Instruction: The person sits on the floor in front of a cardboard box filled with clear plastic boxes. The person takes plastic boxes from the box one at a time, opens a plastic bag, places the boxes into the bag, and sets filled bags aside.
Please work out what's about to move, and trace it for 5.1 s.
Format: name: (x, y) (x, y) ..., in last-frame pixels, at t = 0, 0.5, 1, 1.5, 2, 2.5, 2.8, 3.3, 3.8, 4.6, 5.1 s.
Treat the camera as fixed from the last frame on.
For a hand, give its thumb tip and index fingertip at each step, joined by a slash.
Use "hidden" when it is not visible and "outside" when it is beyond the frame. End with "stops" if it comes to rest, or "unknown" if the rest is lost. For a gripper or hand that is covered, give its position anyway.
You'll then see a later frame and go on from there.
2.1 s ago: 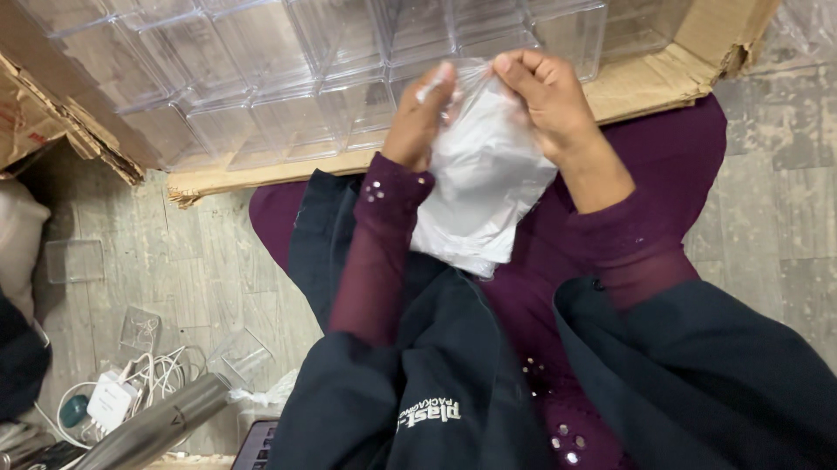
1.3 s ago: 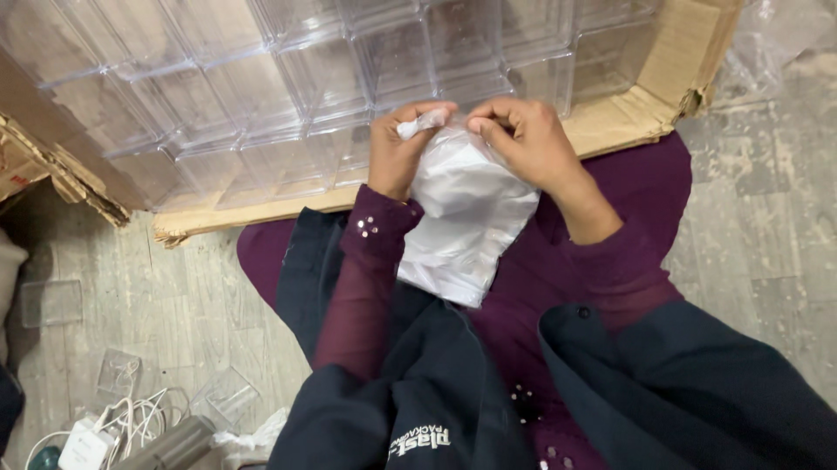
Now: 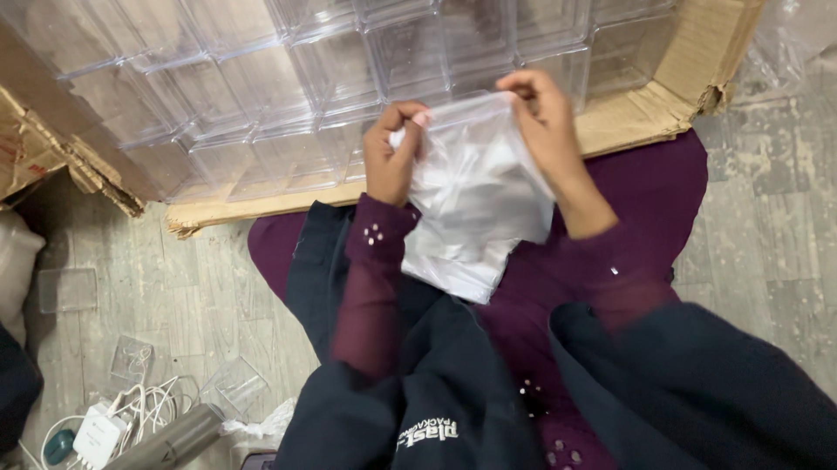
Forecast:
bunch of white plastic bags: (464, 196) (444, 193) (453, 185) (335, 217) (380, 236) (408, 212) (419, 210) (434, 226) (419, 208) (425, 176) (439, 190)
clear plastic bag: (481, 170) (481, 208) (756, 149) (757, 122) stops
clear plastic bag: hidden hidden hidden hidden (356, 212) (418, 198) (427, 196) (449, 175) (476, 148) (483, 69) (451, 234)
clear plastic box: (484, 131) (490, 245) (759, 151) hidden hidden hidden hidden hidden hidden hidden hidden
clear plastic box: hidden hidden hidden hidden hidden hidden hidden hidden hidden (439, 88) (450, 256)
left hand: (421, 118)/(426, 114) (455, 98)/(446, 93) (414, 116)/(429, 122) (278, 139)/(298, 149) (371, 129)/(371, 134) (392, 133)/(394, 125) (396, 127)/(404, 125) (409, 155)/(398, 162) (391, 130)/(392, 103) (393, 60)/(389, 57) (466, 110)/(458, 113)
right hand: (509, 101)/(504, 91) (536, 186)/(517, 154) (815, 164)/(809, 157) (628, 92)/(627, 74) (497, 108)/(477, 103) (443, 142)/(432, 133) (427, 141)/(423, 129) (497, 112)/(483, 130) (471, 116)/(453, 91) (465, 59)/(469, 46) (496, 179)/(472, 174)

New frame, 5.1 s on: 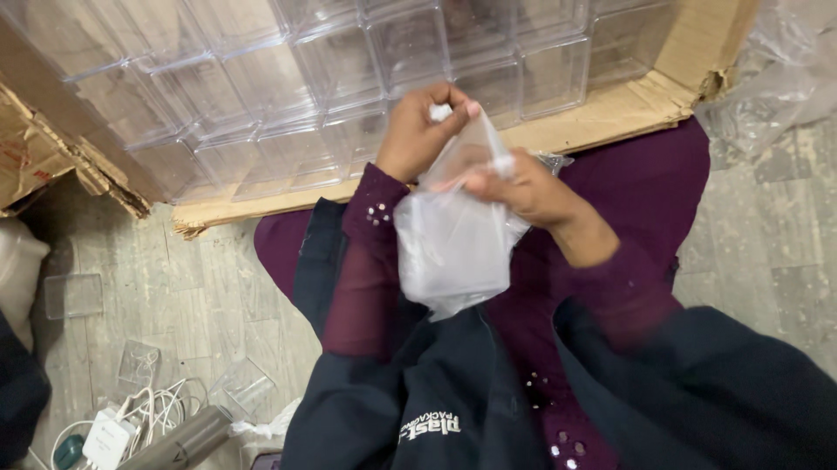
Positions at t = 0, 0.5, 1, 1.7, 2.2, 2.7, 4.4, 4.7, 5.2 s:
bunch of white plastic bags: (442, 186) (457, 199) (465, 181) (467, 195) (391, 201) (408, 184) (434, 212) (427, 222) (424, 237)
clear plastic bag: (455, 228) (802, 161) hidden hidden hidden hidden hidden hidden hidden
clear plastic bag: hidden hidden hidden (471, 169) (428, 116) (439, 110) hidden hidden hidden
clear plastic box: (455, 251) (805, 161) hidden hidden hidden hidden hidden hidden hidden
clear plastic box: hidden hidden hidden hidden hidden hidden hidden (420, 44) (441, 137)
left hand: (467, 104)/(459, 108) (429, 136)/(439, 122) (425, 114)/(444, 107) (448, 121)/(447, 131) (378, 71)/(372, 66) (390, 61)/(394, 39) (407, 101)/(425, 104) (399, 115)/(417, 116) (388, 101)/(440, 96)
right hand: (499, 172)/(474, 169) outside (753, 42)/(748, 25) (493, 115)/(486, 112) (478, 33)/(469, 31) (497, 56)/(481, 42) (503, 56)/outside (416, 59)/outside (467, 168)/(447, 140)

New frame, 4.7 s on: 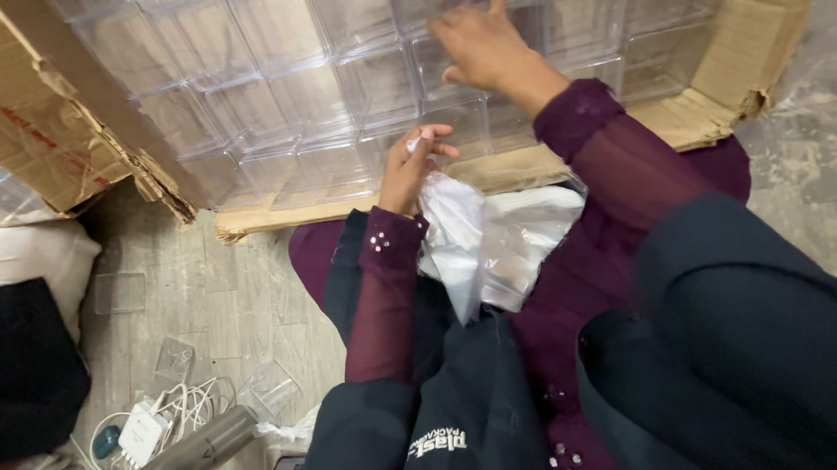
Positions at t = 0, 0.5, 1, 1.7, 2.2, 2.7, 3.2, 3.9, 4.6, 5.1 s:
bunch of white plastic bags: (452, 235) (449, 249) (453, 245) (457, 255) (463, 253) (476, 217) (503, 205) (488, 219) (500, 191) (497, 210)
clear plastic bag: hidden hidden hidden hidden hidden hidden (499, 172) (503, 182) (524, 158) (509, 185)
clear plastic box: (451, 63) (470, 153) (512, 139) (493, 138) (492, 143) (512, 117) (521, 107) (521, 107) (528, 110) (506, 216)
left hand: (428, 130)/(446, 132) (419, 118)/(468, 112) (429, 102)/(490, 101) (452, 119)/(478, 118) (462, 114)/(484, 114) (453, 122)/(451, 109) (475, 125)/(487, 116) (446, 130)/(457, 144) (475, 101)/(481, 97) (495, 95)/(498, 95)
right hand: (446, 76)/(428, 21) (494, 183)/(475, 156) (524, 118)/(520, 79) (497, 200)/(502, 79) (496, 202)/(496, 87) (490, 135)/(563, 53) (497, 135)/(501, 123) (560, 131)/(555, 160) (568, 80)/(565, 76) (551, 113)/(518, 122)

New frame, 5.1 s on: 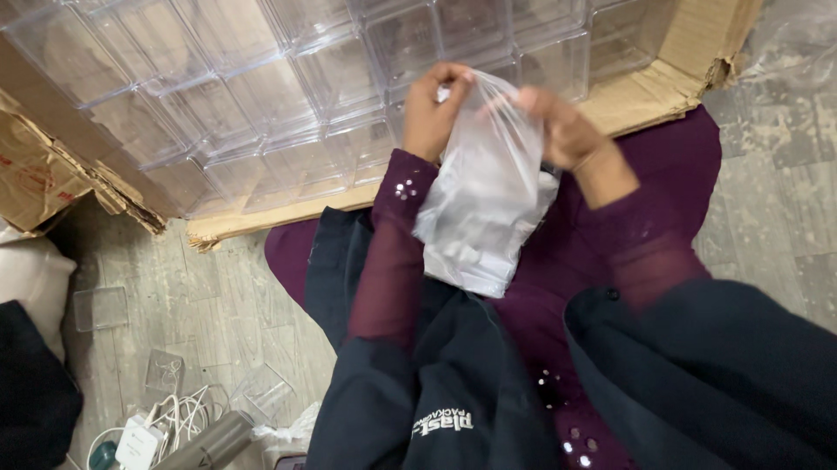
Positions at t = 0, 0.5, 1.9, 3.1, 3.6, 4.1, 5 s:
bunch of white plastic bags: (477, 196) (482, 186) (477, 200) (398, 239) (413, 243) (424, 204) (458, 217)
clear plastic bag: (487, 170) (802, 78) hidden hidden hidden hidden hidden
clear plastic bag: hidden hidden (480, 167) (420, 179) (431, 183) (433, 177) (751, 56)
clear plastic box: (484, 202) (802, 82) hidden hidden hidden hidden hidden
clear plastic box: hidden hidden hidden (352, 84) (352, 84) (352, 84) (750, 60)
left hand: (466, 78)/(469, 78) (478, 107)/(481, 91) (462, 114)/(462, 104) (364, 147)/(354, 147) (370, 150)/(375, 135) (356, 138)/(362, 128) (410, 121)/(404, 114)
right hand: (523, 94)/(491, 105) outside (494, 119)/(491, 113) (428, 122)/(419, 117) (452, 113)/(443, 102) (429, 103)/(418, 98) outside/(810, 21)

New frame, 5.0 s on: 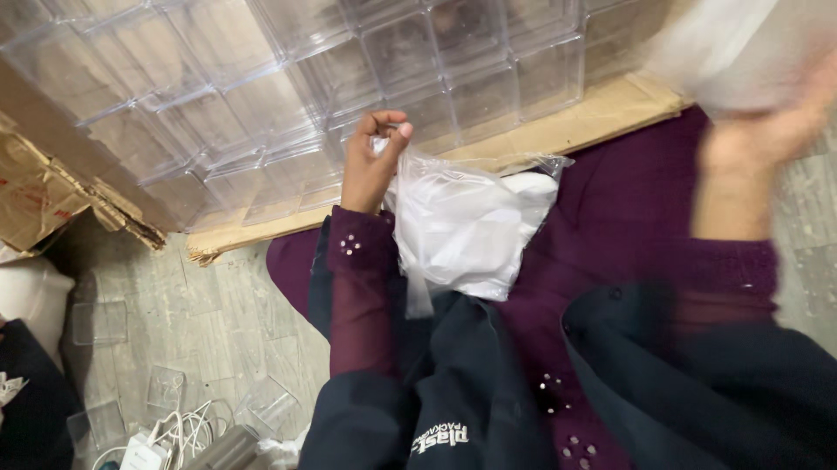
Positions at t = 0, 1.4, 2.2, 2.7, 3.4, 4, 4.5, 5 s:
bunch of white plastic bags: (458, 222) (460, 257) (400, 199) (421, 215) (434, 194) (437, 200) (446, 207) (426, 218)
clear plastic bag: (416, 235) (466, 248) (378, 116) (425, 136) hidden hidden hidden hidden
clear plastic bag: hidden hidden hidden hidden hidden hidden (442, 174) (416, 181)
clear plastic box: hidden (379, 147) (407, 136) (424, 129) hidden hidden hidden hidden
left hand: (407, 128)/(400, 122) (411, 186)/(414, 197) (326, 120)/(331, 100) (389, 104)/(390, 99) (399, 109)/(418, 108) (390, 113)/(418, 114) (417, 129)/(410, 131) (379, 140)/(389, 144)
right hand: (836, 54)/(795, 19) (444, 155)/(443, 170) (446, 104)/(430, 86) (458, 77)/(435, 97) unknown

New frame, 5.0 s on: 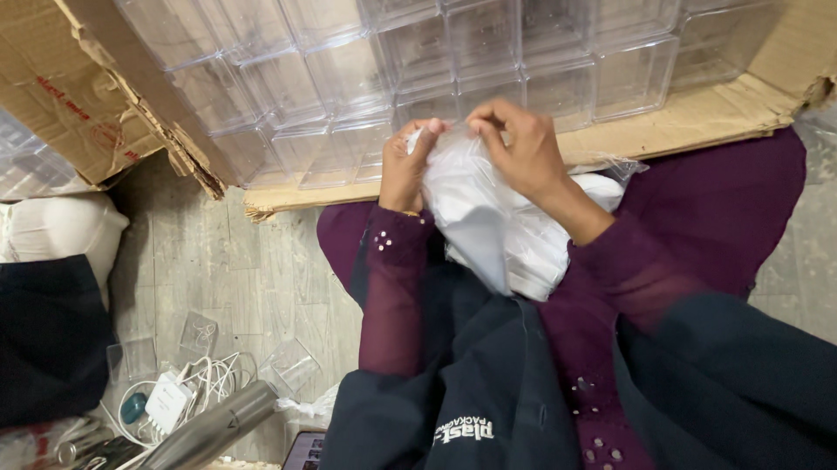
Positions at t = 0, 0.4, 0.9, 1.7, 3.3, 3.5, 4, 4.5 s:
bunch of white plastic bags: (471, 209) (410, 255) (401, 244) (418, 192) (331, 260) (333, 263) (319, 260) (349, 242)
clear plastic bag: (468, 170) (418, 197) (397, 166) (467, 275) outside outside outside hidden
clear plastic box: hidden hidden (394, 144) (483, 301) outside outside outside hidden
clear plastic box: hidden hidden hidden hidden (288, 151) (316, 148) (410, 131) (473, 119)
left hand: (438, 124)/(446, 130) (378, 172)/(379, 178) (350, 153)/(350, 136) (389, 129)/(397, 139) (296, 159)/(256, 149) (320, 155)/(281, 147) (402, 144)/(374, 118) (449, 135)/(432, 100)
right hand: (478, 121)/(474, 119) (469, 127)/(471, 146) (429, 125)/(415, 111) (401, 229)/(396, 244) outside outside outside unknown

